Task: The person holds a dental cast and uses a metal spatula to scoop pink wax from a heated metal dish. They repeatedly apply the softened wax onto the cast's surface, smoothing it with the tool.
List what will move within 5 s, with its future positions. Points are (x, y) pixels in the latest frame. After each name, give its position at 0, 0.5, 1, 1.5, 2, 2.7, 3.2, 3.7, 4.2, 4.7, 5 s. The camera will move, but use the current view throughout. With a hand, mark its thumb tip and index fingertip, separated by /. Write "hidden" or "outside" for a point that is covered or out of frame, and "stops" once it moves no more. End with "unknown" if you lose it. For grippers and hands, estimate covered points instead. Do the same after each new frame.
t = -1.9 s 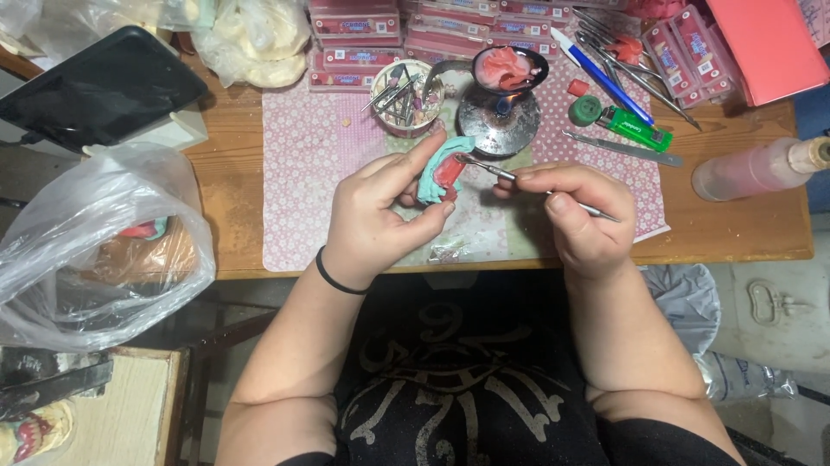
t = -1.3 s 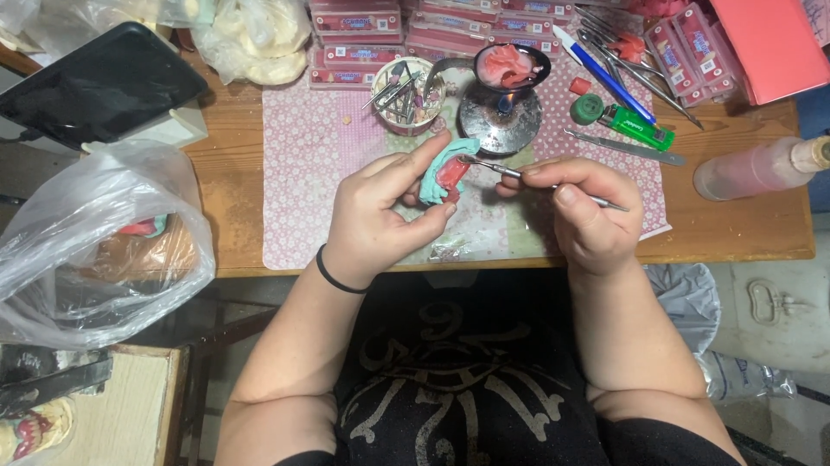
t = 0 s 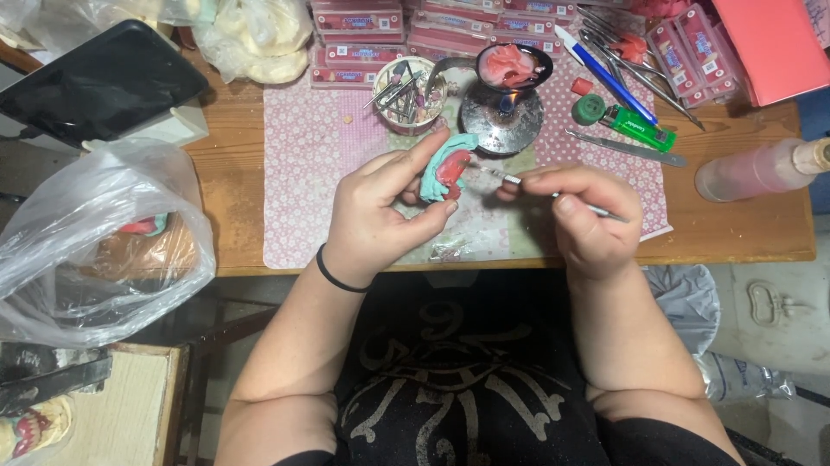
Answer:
metal wax spatula: (545, 192) (529, 207) (578, 154) (608, 100) (610, 102) (596, 127) (570, 153) (631, 90) (610, 98) (562, 153) (566, 155)
left hand: (450, 203)/(439, 135) (450, 202)/(439, 136) (451, 202)/(440, 136) (449, 199)/(445, 135) (448, 197)/(444, 135) (448, 197)/(446, 136) (447, 201)/(451, 138) (450, 199)/(453, 139) (448, 201)/(452, 139) (449, 205)/(459, 144) (447, 207)/(459, 146)
right hand: (554, 206)/(524, 191) (535, 219)/(508, 202) (598, 160)/(575, 137) (627, 90)/(608, 87) (626, 93)/(608, 90) (617, 115)/(591, 120) (574, 149)/(561, 143) (649, 80)/(627, 80) (622, 85)/(602, 88) (568, 143)/(550, 145) (573, 147)/(560, 146)

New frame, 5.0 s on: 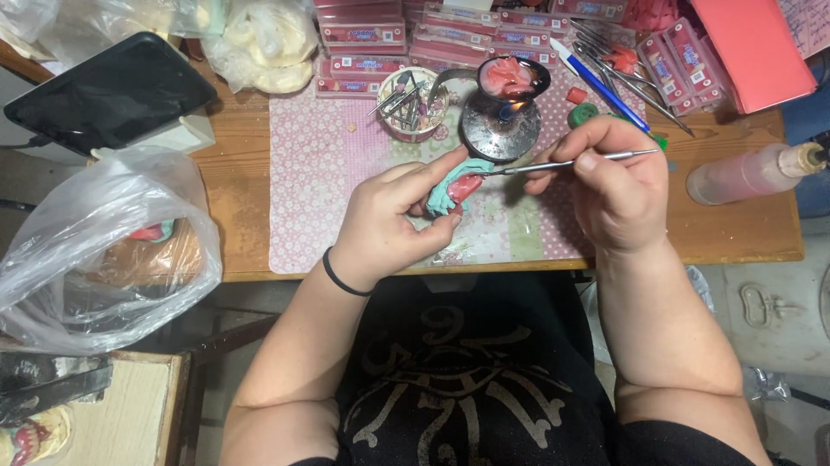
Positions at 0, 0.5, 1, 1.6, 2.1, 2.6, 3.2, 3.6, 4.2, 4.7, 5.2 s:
metal wax spatula: (565, 163) (582, 166) (532, 212) (545, 202) (549, 203) (549, 202) (534, 217) (534, 213) (534, 222) (539, 216) (607, 135)
left hand: (451, 213)/(463, 155) (451, 211)/(461, 153) (456, 216)/(449, 151) stops
right hand: (572, 156)/(559, 155) (595, 162)/(577, 155) (548, 225)/(523, 211) (571, 214)/(541, 201) (573, 218)/(542, 204) (571, 217)/(540, 203) (541, 234)/(519, 218) (544, 228)/(522, 210) (541, 238)/(519, 221) (544, 234)/(525, 219) (616, 133)/(606, 124)

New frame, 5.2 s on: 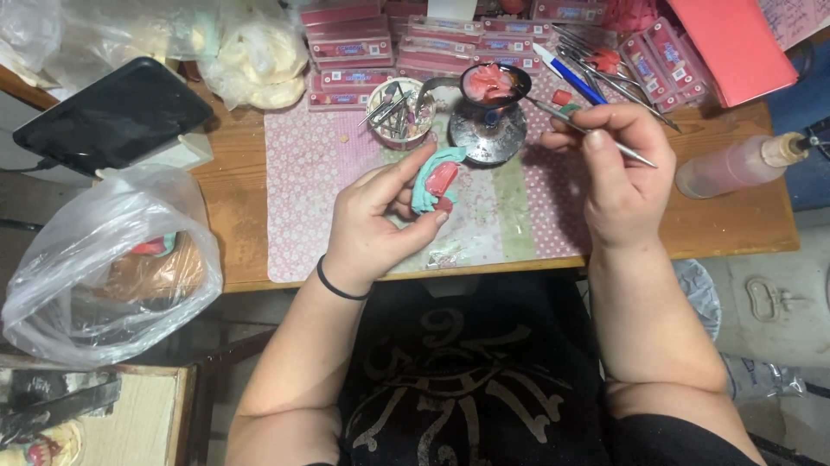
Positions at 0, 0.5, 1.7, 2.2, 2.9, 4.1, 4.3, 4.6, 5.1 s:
teal dental cast with pink wax: (438, 180) (435, 181) (443, 213) (431, 198) (427, 188) (426, 176) stops
metal wax spatula: (586, 131) (601, 141) (520, 180) (505, 187) (595, 145) (566, 159) (563, 161) (558, 163) (557, 156)
left hand: (439, 211)/(430, 150) (441, 213)/(421, 156) (427, 219)/(437, 166) (456, 229)/(431, 138) (439, 187)/(428, 136) (437, 173)/(428, 133) (442, 176)/(435, 135) (439, 172)/(434, 131) (440, 173)/(429, 133)
right hand: (594, 128)/(585, 120) (616, 149)/(611, 136) (471, 228)/(511, 215) (453, 231)/(495, 220) (594, 123)/(555, 139) (575, 159)/(561, 146) (577, 158)/(556, 151) (576, 158)/(552, 151) (581, 152)/(553, 145)

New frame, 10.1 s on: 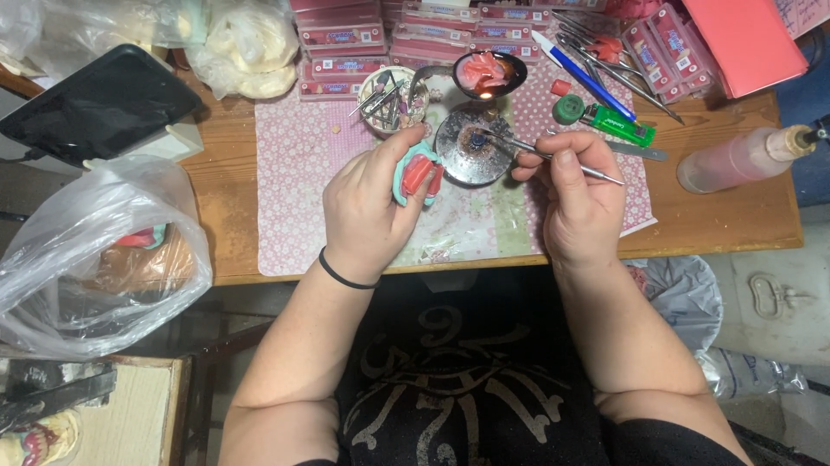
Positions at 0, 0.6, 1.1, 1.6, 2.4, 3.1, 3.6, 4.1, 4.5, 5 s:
metal wax spatula: (549, 155) (511, 196) (506, 196) (496, 214) (497, 214) (494, 220) (502, 215) (509, 197) (572, 104) (566, 107)
right hand: (562, 151)/(545, 144) (522, 202)/(493, 189) (517, 205)/(491, 194) (503, 226)/(479, 212) (501, 226)/(478, 212) (495, 233)/(475, 218) (503, 224)/(486, 212) (519, 208)/(495, 195) (587, 93)/(574, 95) (587, 95)/(567, 98)

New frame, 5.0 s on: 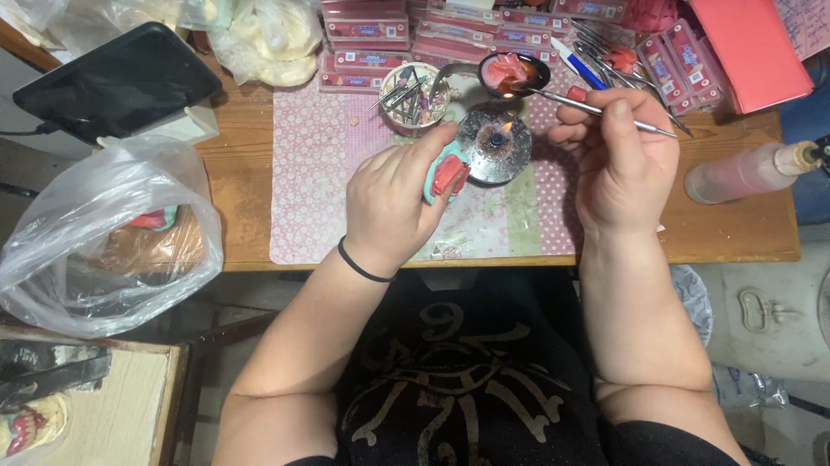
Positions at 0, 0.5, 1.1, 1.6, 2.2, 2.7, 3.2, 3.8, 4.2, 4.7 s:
metal wax spatula: (593, 110) (547, 172) (603, 106) (584, 150) (538, 182) (534, 196) (527, 201) (523, 204) (524, 207) (521, 215)
right hand: (615, 99)/(594, 102) (552, 167)/(535, 165) (631, 94)/(607, 98) (601, 141)/(568, 140) (556, 187)/(531, 180) (548, 210)/(526, 195) (532, 219)/(512, 202) (526, 216)/(508, 203) (522, 216)/(507, 203) (518, 232)/(505, 213)

